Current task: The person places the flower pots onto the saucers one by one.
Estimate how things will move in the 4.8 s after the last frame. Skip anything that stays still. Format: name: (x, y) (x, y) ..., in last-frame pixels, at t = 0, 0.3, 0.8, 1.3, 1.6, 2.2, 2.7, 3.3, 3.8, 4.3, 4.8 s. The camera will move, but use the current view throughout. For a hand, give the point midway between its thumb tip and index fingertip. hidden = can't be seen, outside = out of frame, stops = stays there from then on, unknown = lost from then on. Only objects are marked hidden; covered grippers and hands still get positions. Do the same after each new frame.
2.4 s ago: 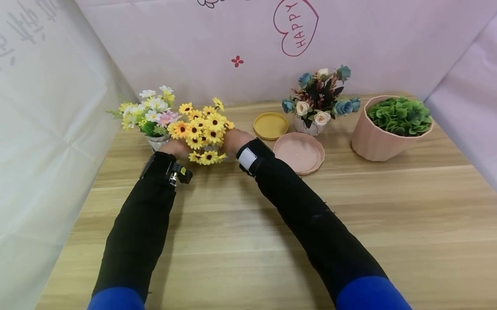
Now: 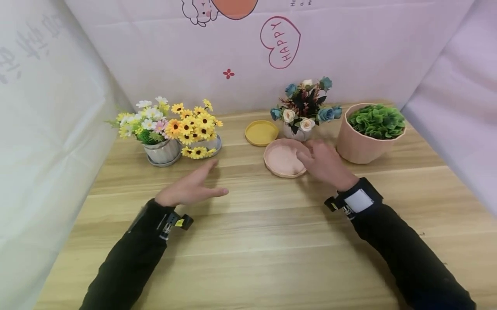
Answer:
small yellow saucer: (262, 133) (262, 133) (262, 133) (264, 133) (264, 134) (257, 139) (250, 149) (246, 167) (249, 181) (255, 191) (254, 192)
left hand: (227, 172) (248, 151) (257, 134) (266, 131) (265, 132) (259, 138) (252, 147) (248, 166) (250, 179) (258, 189) (256, 189)
right hand: (303, 150) (303, 144) (298, 128) (302, 124) (302, 124) (302, 124) (300, 124) (301, 126) (300, 124) (300, 125) (302, 129)

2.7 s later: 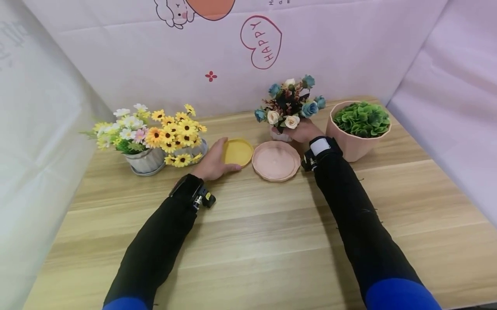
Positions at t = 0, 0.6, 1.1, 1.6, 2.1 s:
small yellow saucer: (237, 152) (233, 172) (236, 186) (242, 196) (241, 197)
left hand: (238, 150) (235, 170) (238, 184) (245, 193) (244, 194)

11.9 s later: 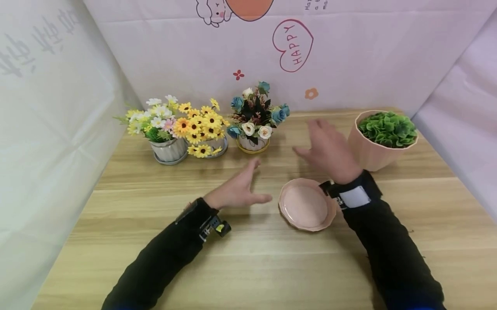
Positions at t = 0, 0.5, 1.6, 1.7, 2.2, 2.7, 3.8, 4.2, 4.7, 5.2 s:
large pink saucer: (308, 205) (307, 204) (307, 203) (307, 203) (307, 203) (302, 198) (295, 191) stops
pink pot with green plant: (381, 139) (382, 138) (382, 138) (382, 138) (382, 138) (382, 138) (363, 137) (350, 137) (338, 138) (329, 140)
left hand: (270, 176) (297, 200) (301, 199) unknown
right hand: (306, 133) (361, 139) (364, 140) (364, 140) (362, 140) (363, 140) (347, 142) (334, 145) (323, 147) (315, 150)

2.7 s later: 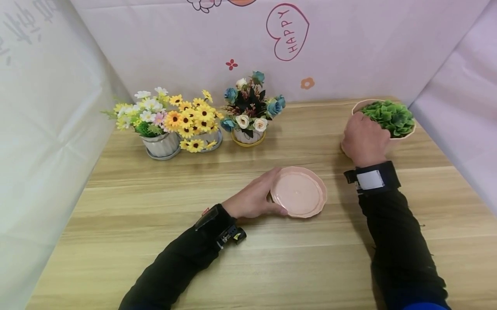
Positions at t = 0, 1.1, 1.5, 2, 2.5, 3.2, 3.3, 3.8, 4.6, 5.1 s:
large pink saucer: (299, 192) (291, 185) (291, 186) (290, 185) (289, 183) (289, 183) (289, 183) (289, 183) (287, 199) (289, 198)
pink pot with green plant: (380, 129) (361, 128) (347, 128) (335, 130) (326, 132) (323, 131) (323, 130) (316, 133) (295, 160) (296, 162)
left hand: (290, 188) (284, 184) (284, 183) (283, 182) (281, 181) (281, 181) stops
right hand: (360, 132) (344, 134) (331, 138) (320, 139) (312, 143) (309, 141) (309, 141) (304, 151) (286, 177) (288, 181)

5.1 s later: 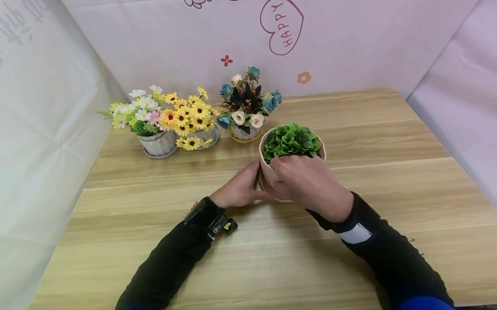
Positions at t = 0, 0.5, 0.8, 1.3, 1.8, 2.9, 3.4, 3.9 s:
large pink saucer: (287, 193) (289, 192) (289, 192) (291, 193) (292, 192) (309, 167) (311, 156) hidden
pink pot with green plant: (292, 158) (290, 160) (292, 161) (292, 161) (293, 159) (312, 134) (316, 125) hidden
left hand: (278, 173) (278, 162) (277, 156) (283, 154) (286, 152) (306, 127) (312, 117) unknown
right hand: (284, 177) (307, 146) (313, 151) (301, 162) (301, 161) (317, 135) (330, 124) unknown

